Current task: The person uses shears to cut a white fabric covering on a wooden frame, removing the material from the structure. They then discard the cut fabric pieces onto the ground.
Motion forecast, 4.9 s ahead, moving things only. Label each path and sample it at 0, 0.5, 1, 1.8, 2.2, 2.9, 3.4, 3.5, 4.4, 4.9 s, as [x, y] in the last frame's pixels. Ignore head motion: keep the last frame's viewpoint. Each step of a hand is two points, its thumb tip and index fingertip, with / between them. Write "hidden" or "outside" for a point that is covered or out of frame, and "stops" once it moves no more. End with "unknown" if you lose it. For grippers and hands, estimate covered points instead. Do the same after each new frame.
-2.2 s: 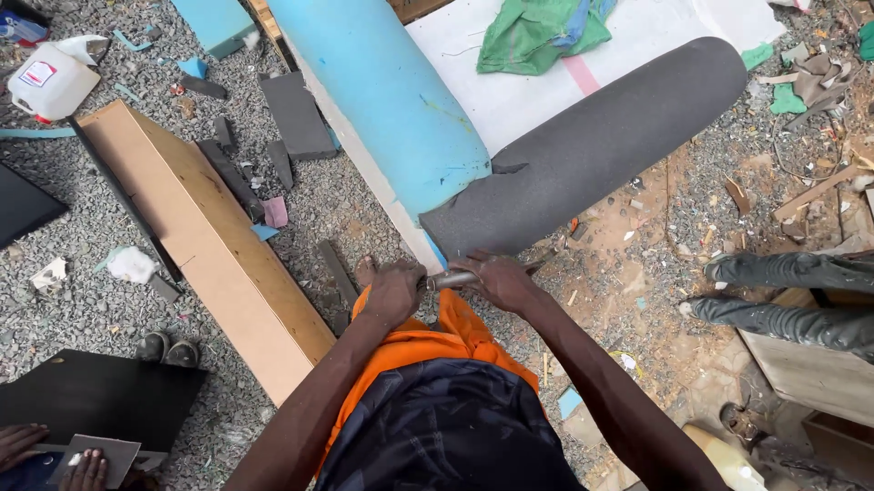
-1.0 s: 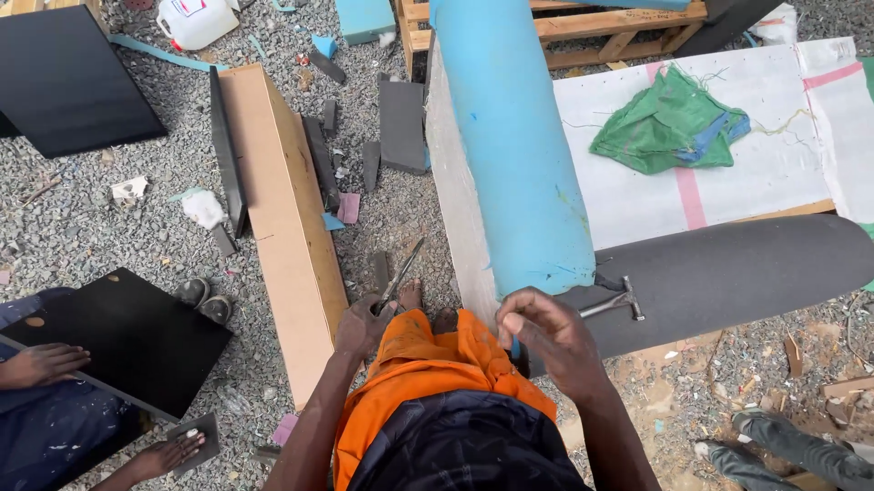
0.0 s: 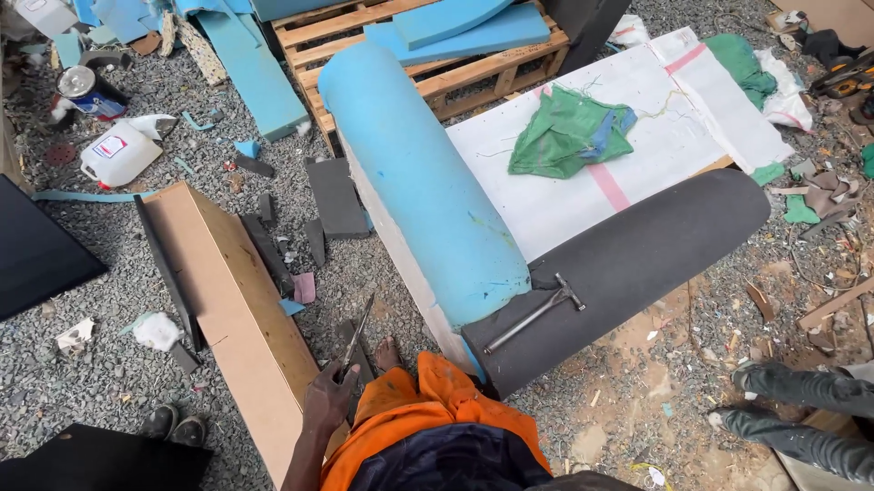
large metal shears: [354, 342] [368, 313] [411, 349] [432, 364] [465, 382] [462, 373] [462, 372] [465, 374] [451, 346] [440, 339]
white woven fabric: [403, 259] [403, 259] [403, 259] [403, 259] [403, 259] [403, 259] [403, 259] [403, 259] [396, 281] [395, 276]
left hand: [355, 363]/[338, 362] [392, 323]/[396, 338] [428, 352]/[439, 367] [431, 329]/[438, 331] [447, 329]/[444, 336] [461, 352]/[444, 344] [454, 343]/[444, 338] [452, 336]/[444, 335] [447, 341]/[444, 329] [447, 323]/[440, 306]
right hand: outside [424, 347]/[408, 341] [423, 399]/[413, 393] [430, 383]/[437, 407] [458, 395]/[466, 418] [450, 388]/[464, 408] [448, 392]/[459, 409] [451, 395]/[463, 411] [438, 363]/[453, 379] [429, 353]/[443, 371]

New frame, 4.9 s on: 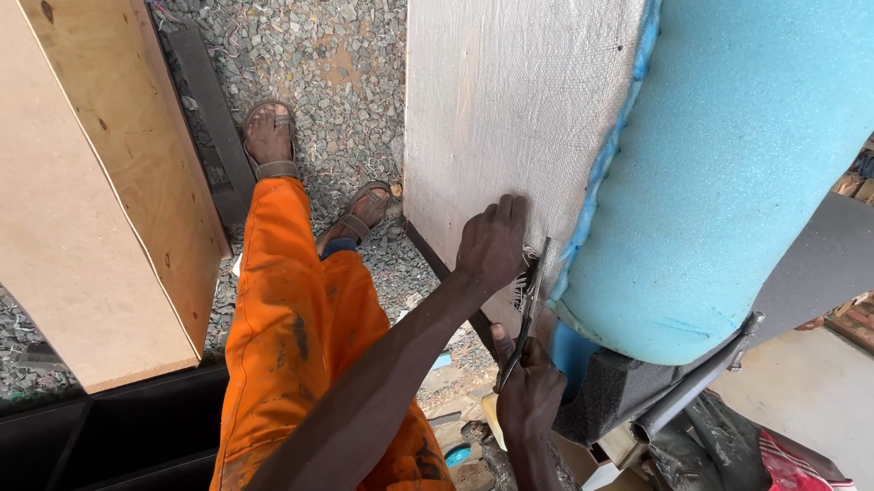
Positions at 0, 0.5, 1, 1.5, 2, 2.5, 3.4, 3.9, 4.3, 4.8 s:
large metal shears: [529, 314] [529, 311] [543, 299] [541, 289] [546, 256] [560, 198] [567, 186] [576, 118] [585, 100] [576, 108]
white woven fabric: [503, 123] [508, 117] [515, 111] [509, 110] [508, 104] [507, 67] outside outside outside outside
left hand: [511, 243]/[522, 213] [505, 239]/[520, 214] [504, 235]/[519, 218] [497, 233]/[513, 209] [493, 240]/[500, 215] [492, 222]/[492, 210] [542, 121]/[528, 101] [487, 124]/[475, 133] [484, 136]/[479, 137] [510, 80]/[518, 67]
right hand: [498, 327]/[512, 374] [501, 343]/[498, 357] [502, 318]/[539, 315] [505, 306]/[521, 337] [503, 283]/[521, 318] [509, 220]/[521, 263] [523, 196]/[538, 245] [529, 147]/[548, 194] [541, 114]/[549, 177] [527, 120]/[554, 167]

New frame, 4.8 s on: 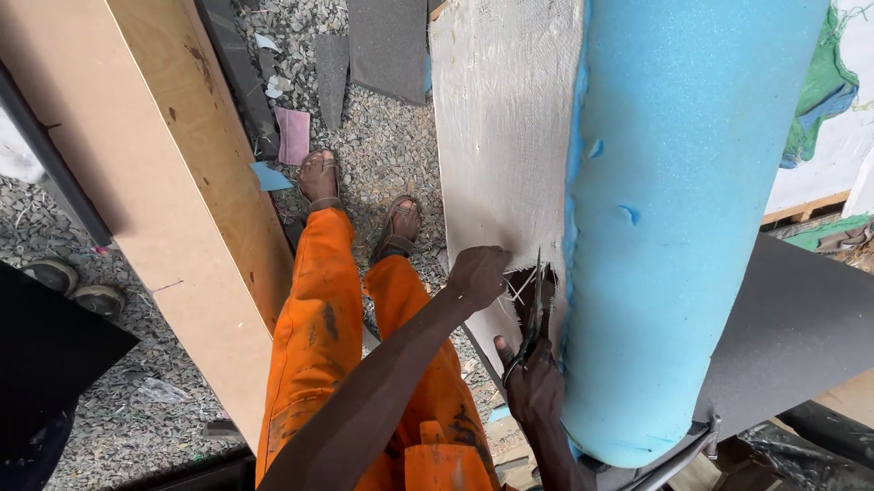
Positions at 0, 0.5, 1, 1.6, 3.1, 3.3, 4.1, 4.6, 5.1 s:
large metal shears: [535, 316] [542, 286] [540, 267] [533, 255] [524, 156] [538, 96] [541, 148] [539, 125] [528, 72]
white woven fabric: [503, 164] [499, 167] [493, 157] [498, 150] [479, 129] [477, 125] [489, 99] [481, 82] [462, 91]
left hand: [500, 280]/[505, 272] [489, 287]/[489, 279] [483, 281]/[483, 275] [528, 241]/[499, 207] [473, 199]/[471, 210] [475, 200]/[473, 207] [528, 100]/[513, 102] [510, 110]/[507, 86] [487, 105]/[493, 100]
right hand: [502, 337]/[530, 346] [505, 306]/[534, 330] [503, 284]/[531, 309] [500, 285]/[521, 311] [490, 184]/[513, 218] [503, 109]/[519, 163] [510, 175]/[535, 187] [502, 154]/[529, 177] [500, 79]/[510, 105]

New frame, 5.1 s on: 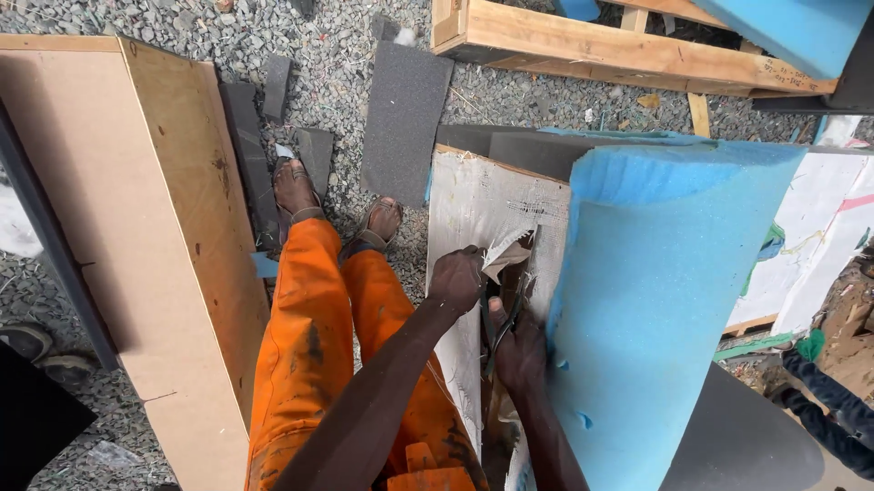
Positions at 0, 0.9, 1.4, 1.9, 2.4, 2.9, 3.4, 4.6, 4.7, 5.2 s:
large metal shears: [520, 286] [536, 307] [522, 235] [490, 187] [476, 190] [473, 174] [465, 218] [470, 237] [465, 237] [441, 266]
white woven fabric: [462, 252] [451, 259] [433, 249] [423, 231] [435, 239] [421, 241] [436, 277] [428, 291] [424, 289] [408, 301]
left hand: [482, 271]/[488, 263] [529, 239]/[509, 222] [494, 230]/[496, 239] [458, 239]/[464, 245] [430, 254]/[429, 253] [426, 268]/[425, 263] [406, 253]/[403, 259] [406, 261]/[400, 269] [409, 256]/[404, 266] [358, 280]/[351, 282]
right hand: [498, 300]/[502, 297] [531, 330]/[542, 383] [499, 213]/[532, 288] [452, 186]/[501, 224] [435, 189]/[494, 222] [444, 176]/[483, 200] [453, 216]/[465, 266] [459, 248]/[463, 276] [458, 244]/[459, 275] [430, 279]/[434, 304]

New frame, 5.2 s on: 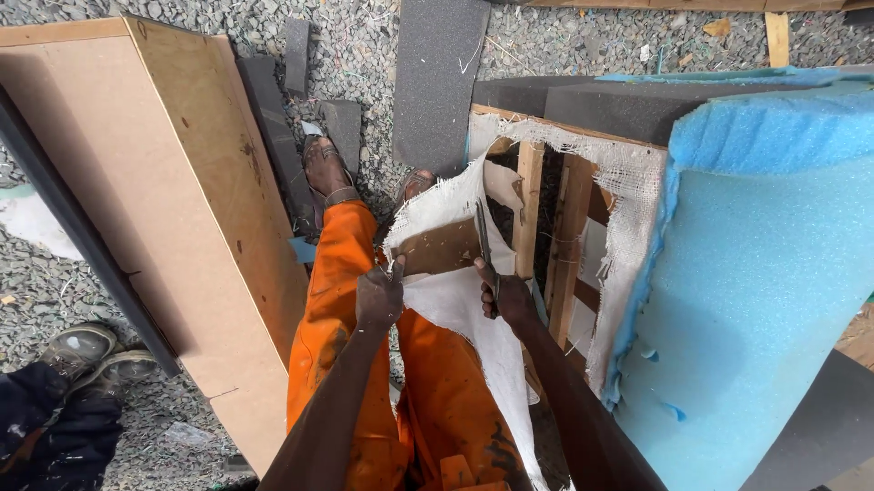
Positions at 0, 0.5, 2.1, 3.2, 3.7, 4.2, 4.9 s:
large metal shears: [485, 248] [507, 234] [465, 131] [469, 138] [514, 242] [501, 256] [599, 342]
white woven fabric: [451, 286] [464, 297] [498, 234] [496, 235] [497, 267] [474, 264] [502, 327]
left hand: [396, 267]/[389, 269] [416, 270]/[413, 288] [404, 195]/[396, 195] [334, 145]/[327, 150] [349, 165]/[347, 165] [453, 198]/[456, 214] [472, 301]/[476, 298]
right hand: [474, 263]/[479, 288] [490, 240]/[511, 285] [474, 152]/[490, 126] [453, 166]/[481, 181] [513, 261]/[497, 283] [497, 286]/[492, 305] [583, 395]/[581, 411]

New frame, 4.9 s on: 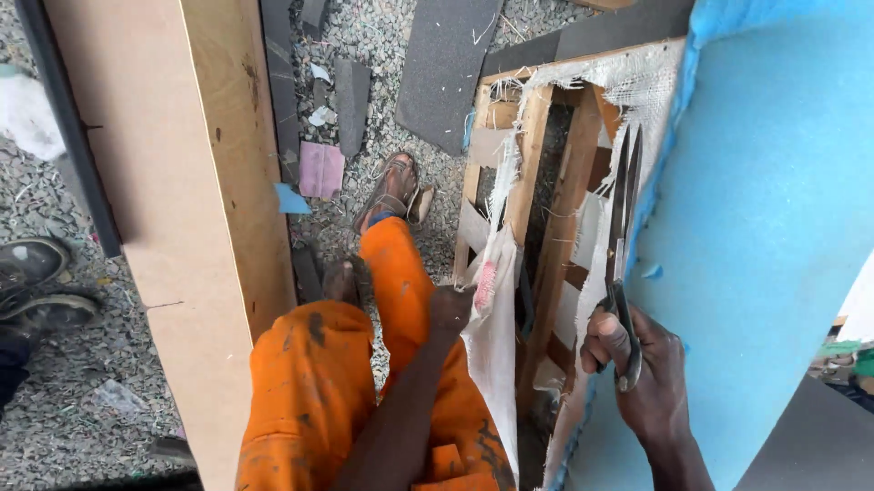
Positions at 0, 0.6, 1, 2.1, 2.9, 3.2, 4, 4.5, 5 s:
large metal shears: [617, 252] outside outside outside outside outside outside outside outside
white woven fabric: [489, 314] [469, 365] [472, 384] outside [428, 429] [429, 464] outside [416, 488] outside
left hand: [459, 283]/[465, 278] [453, 410]/[442, 402] [437, 422]/[426, 406] outside [494, 483]/[515, 452] outside/[514, 475] outside outside outside
right hand: [596, 312]/[588, 344] outside outside outside outside outside outside outside outside

